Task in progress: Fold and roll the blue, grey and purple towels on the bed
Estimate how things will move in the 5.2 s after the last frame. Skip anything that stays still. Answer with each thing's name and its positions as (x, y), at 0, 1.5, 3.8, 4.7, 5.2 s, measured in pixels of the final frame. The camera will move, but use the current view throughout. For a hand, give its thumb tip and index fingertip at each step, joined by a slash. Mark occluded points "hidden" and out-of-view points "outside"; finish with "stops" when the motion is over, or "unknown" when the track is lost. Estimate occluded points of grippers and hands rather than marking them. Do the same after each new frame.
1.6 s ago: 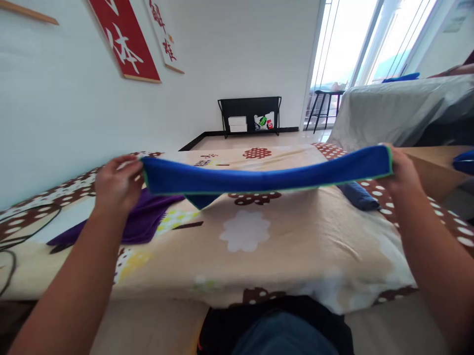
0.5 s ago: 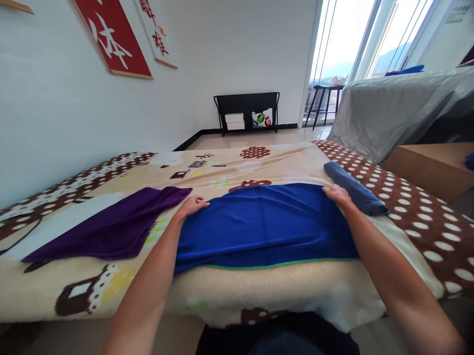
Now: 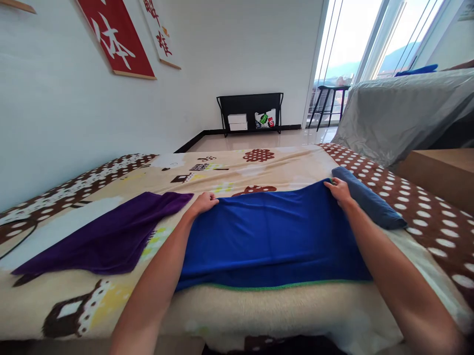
blue towel with green trim: (270, 235) (267, 236) (271, 244) stops
left hand: (222, 201)/(214, 203) (201, 192)/(201, 188) (147, 306)/(152, 292) (148, 327)/(151, 306) (148, 329)/(139, 322)
right hand: (324, 184)/(325, 183) (332, 181)/(333, 180) (416, 288)/(412, 277) (416, 293)/(411, 281) (422, 297)/(420, 289)

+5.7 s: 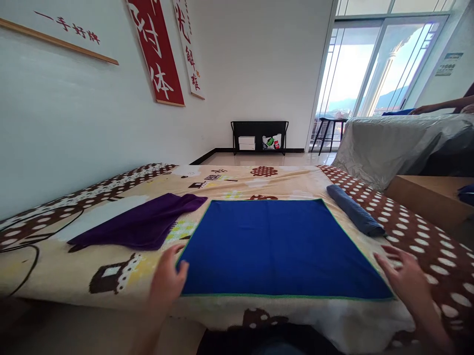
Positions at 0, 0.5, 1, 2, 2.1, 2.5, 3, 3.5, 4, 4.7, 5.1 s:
left hand: (186, 260)/(187, 247) (271, 233)/(270, 221) (235, 226)/(233, 217) (246, 207)/(244, 200) (260, 209)/(259, 201) (247, 206)/(246, 200) (238, 203)/(233, 198) (264, 214)/(262, 207) (226, 219)/(223, 211) (182, 288)/(184, 267) (181, 291)/(180, 271)

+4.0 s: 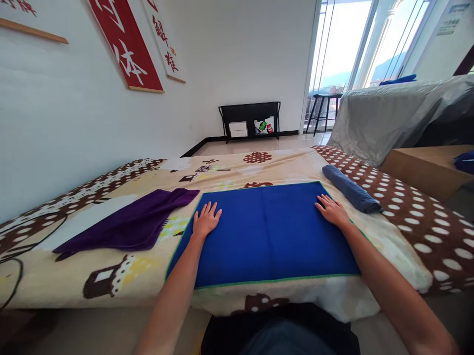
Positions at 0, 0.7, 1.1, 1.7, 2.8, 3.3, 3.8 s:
blue towel with green trim: (267, 229) (267, 229) (267, 229) (267, 229) (265, 228) (260, 223) (279, 225)
left hand: (220, 211)/(216, 204) (180, 285)/(178, 265) (179, 288)/(174, 269) (164, 278)/(175, 268) (262, 186)/(258, 183) (262, 183)/(258, 181) (249, 152)/(246, 153)
right hand: (316, 205)/(317, 197) (377, 270)/(372, 249) (379, 274)/(377, 253) (345, 295)/(335, 283) unknown

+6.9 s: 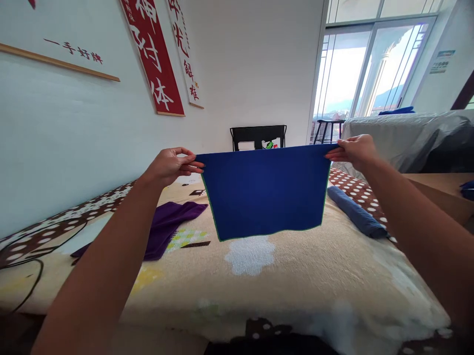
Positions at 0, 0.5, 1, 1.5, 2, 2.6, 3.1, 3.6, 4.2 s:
blue towel with green trim: (267, 192) (266, 184) (272, 237) (272, 243) stops
left hand: (200, 157)/(192, 158) (211, 163)/(204, 165) (205, 268)/(203, 271) (203, 283)/(202, 286) (258, 250)/(265, 235) (230, 284)/(228, 262) (253, 238)/(254, 223) (248, 218)/(245, 212) (266, 222)/(266, 215)
right hand: (336, 144)/(336, 143) (327, 155)/(326, 157) (344, 248)/(344, 260) (354, 279)/(352, 280) (280, 249)/(277, 235) (316, 279)/(318, 257) (276, 232)/(276, 221) (293, 217)/(296, 211) (269, 222)/(266, 215)

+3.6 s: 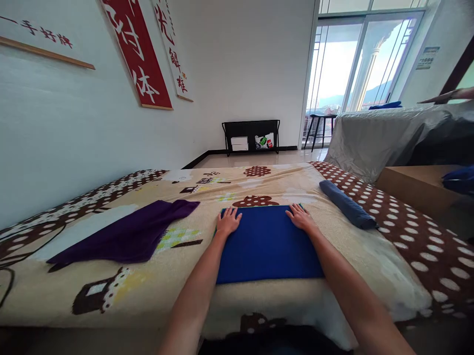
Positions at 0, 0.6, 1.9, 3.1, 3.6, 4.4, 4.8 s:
left hand: (242, 214)/(239, 208) (260, 218)/(260, 210) (234, 265)/(240, 249) (199, 284)/(207, 274) (187, 286)/(203, 279) (194, 286)/(197, 287) (198, 276)/(200, 274)
right hand: (286, 211)/(289, 205) (262, 217)/(260, 210) (292, 266)/(285, 252) (336, 277)/(329, 265) (343, 278)/(333, 269) (345, 275)/(340, 272) (338, 267)/(336, 264)

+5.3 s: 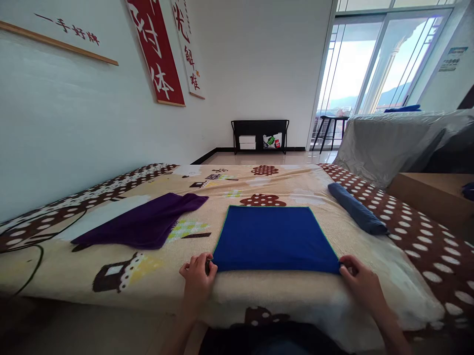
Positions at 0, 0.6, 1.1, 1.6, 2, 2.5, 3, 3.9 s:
left hand: (210, 263)/(212, 260) (211, 265)/(217, 266) (225, 263)/(228, 262) (240, 276)/(249, 266) (262, 286)/(275, 269) (260, 286)/(270, 267) (214, 279)/(225, 264) (210, 263)/(209, 264)
right hand: (341, 267)/(340, 264) (344, 271)/(338, 267) (320, 261)/(323, 256) (298, 271)/(291, 268) (281, 270)/(276, 266) (292, 289)/(278, 275) (338, 282)/(330, 271) (339, 266)/(339, 263)

